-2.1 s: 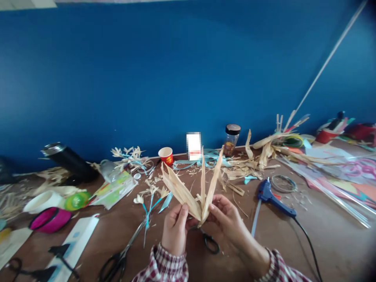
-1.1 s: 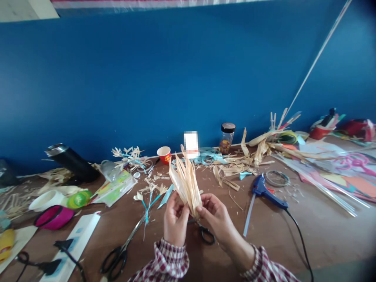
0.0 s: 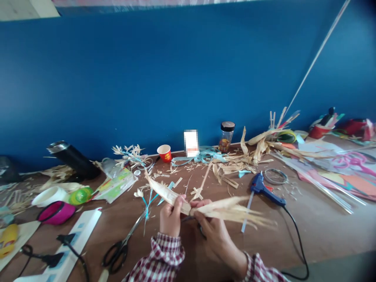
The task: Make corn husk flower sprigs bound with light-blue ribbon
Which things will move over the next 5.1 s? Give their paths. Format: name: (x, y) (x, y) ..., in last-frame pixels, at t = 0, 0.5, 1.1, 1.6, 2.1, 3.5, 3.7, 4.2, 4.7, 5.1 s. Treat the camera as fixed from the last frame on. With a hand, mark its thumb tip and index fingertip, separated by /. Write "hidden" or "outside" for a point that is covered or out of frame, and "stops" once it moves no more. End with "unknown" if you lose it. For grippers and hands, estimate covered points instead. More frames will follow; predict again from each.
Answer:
bundle of dried corn husks: (226, 210) (226, 250) (257, 146) stops
single corn husk leaf: (166, 193) (148, 181) (184, 184) (180, 195) (194, 205) (195, 239) (195, 235) (197, 240) (177, 213) (169, 192)
small corn husk cross: (197, 193) (197, 193) (197, 193) (197, 193) (197, 193) (197, 193) (197, 193) (197, 193) (197, 193) (189, 186)
left hand: (183, 196)/(184, 196) (166, 178)/(166, 179) (195, 187)/(192, 184) (187, 201)/(186, 201) (194, 216)/(193, 218) (186, 214)/(188, 216) (188, 215)/(191, 215) (191, 214)/(192, 217) (172, 195)/(176, 196) (169, 183)/(173, 185)
right hand: (197, 210)/(195, 207) (206, 230)/(207, 237) (239, 166)/(242, 161) (200, 207)/(202, 216) (200, 219)/(201, 227) (200, 215)/(201, 227) (193, 216)/(195, 220) (195, 214)/(196, 222) (196, 199)/(198, 205) (193, 188)/(194, 188)

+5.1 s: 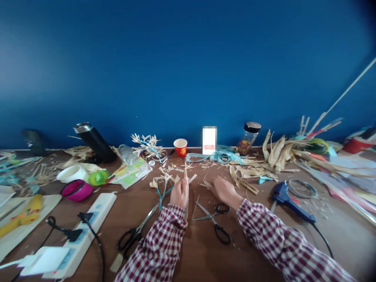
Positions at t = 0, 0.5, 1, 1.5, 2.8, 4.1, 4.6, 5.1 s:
single corn husk leaf: (186, 188) (187, 190) (189, 191) hidden (188, 196) (188, 194) (188, 196) (189, 199)
small black-handled scissors: (214, 219) (214, 219) (214, 219) (214, 219) (218, 209) (221, 213) stops
small corn husk cross: (206, 184) (194, 178) stops
right hand: (210, 187)/(211, 188) (198, 177)/(196, 177) (197, 178)/(196, 180) (209, 203)/(212, 202) (231, 212)/(227, 210) (239, 217)/(238, 217) (201, 183)/(195, 183) (200, 180)/(195, 183)

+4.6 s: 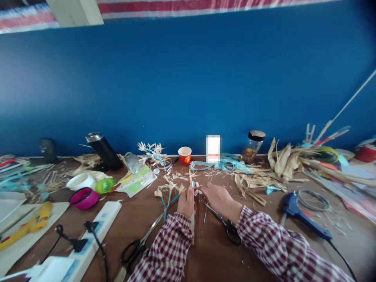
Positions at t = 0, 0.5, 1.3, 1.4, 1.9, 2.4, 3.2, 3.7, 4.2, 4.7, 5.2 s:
single corn husk leaf: (193, 205) (195, 209) (193, 211) (193, 210) (194, 211) (201, 224) (218, 258) (230, 225) (231, 234) (233, 248) (233, 258)
red paper cup: (185, 156) (185, 156) (185, 155) (192, 163) (200, 178) stops
right hand: (206, 192)/(200, 191) (205, 189)/(200, 191) (193, 157)/(191, 157) (200, 164)/(198, 163) (210, 182)/(203, 173) (215, 210)/(210, 196) (243, 243)/(239, 250) (238, 236)/(236, 247) (242, 239)/(238, 243) (237, 238)/(237, 249) (235, 243)/(237, 256)

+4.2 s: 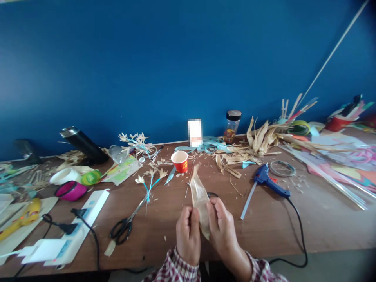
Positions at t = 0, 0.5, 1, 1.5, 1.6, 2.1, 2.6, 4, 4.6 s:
single corn husk leaf: (200, 202) (202, 213) (202, 220) (205, 215) (208, 210) (192, 196) (202, 193) (172, 205) (154, 205)
small black-handled scissors: (210, 196) (210, 196) (210, 196) (210, 196) (210, 196) (210, 196) (210, 196) (205, 197) (206, 212)
left hand: (196, 210)/(198, 215) (197, 206)/(200, 212) (196, 208)/(198, 208) (178, 196)/(185, 199) (183, 199)/(190, 200) (190, 201)/(191, 211) (202, 213)/(204, 229) (187, 205)/(186, 213) (179, 199)/(174, 195)
right hand: (208, 204)/(206, 209) (205, 204)/(206, 213) (204, 208)/(206, 219) (209, 203)/(210, 216) (212, 198)/(214, 210) (196, 210)/(203, 218) (205, 203)/(207, 212) (211, 202)/(208, 203) (207, 223)/(202, 209)

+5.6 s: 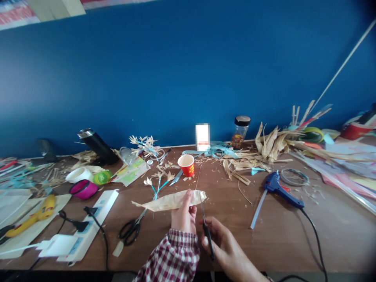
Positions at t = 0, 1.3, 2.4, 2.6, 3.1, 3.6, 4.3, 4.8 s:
single corn husk leaf: (172, 201) (175, 201) (176, 202) (175, 202) (173, 200) (174, 198) (194, 212) (201, 203)
small black-handled scissors: (206, 228) (209, 227) (211, 228) (213, 226) (214, 206) (223, 199) stops
left hand: (191, 189)/(188, 192) (194, 191)/(191, 194) (193, 192)/(191, 194) (192, 192)/(190, 194) (193, 196)/(188, 192) (192, 199)/(189, 199) (199, 216)/(196, 217) (198, 208)/(200, 213)
right hand: (201, 240)/(199, 231) (204, 232)/(202, 224) (204, 229)/(204, 230) (207, 226)/(207, 225) (220, 212)/(218, 207) (222, 208)/(217, 195) (204, 216)/(209, 223) (202, 204)/(203, 212)

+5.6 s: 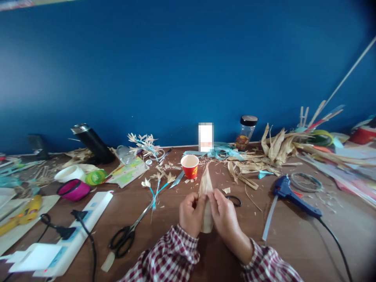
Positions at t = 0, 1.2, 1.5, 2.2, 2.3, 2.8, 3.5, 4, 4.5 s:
single corn husk leaf: (206, 197) hidden hidden (172, 178) (172, 178) (173, 178) (174, 177) (176, 175) (180, 172)
red paper cup: (190, 166) (191, 167) (191, 163) (204, 160) (206, 160) (206, 162) stops
right hand: (211, 194)/(211, 203) (186, 172)/(199, 156) (186, 167)/(196, 154) (200, 164)/(212, 149) (202, 163)/(212, 150) (203, 165)/(216, 149) (195, 175)/(192, 176) (189, 187)/(190, 186) (192, 188)/(195, 185)

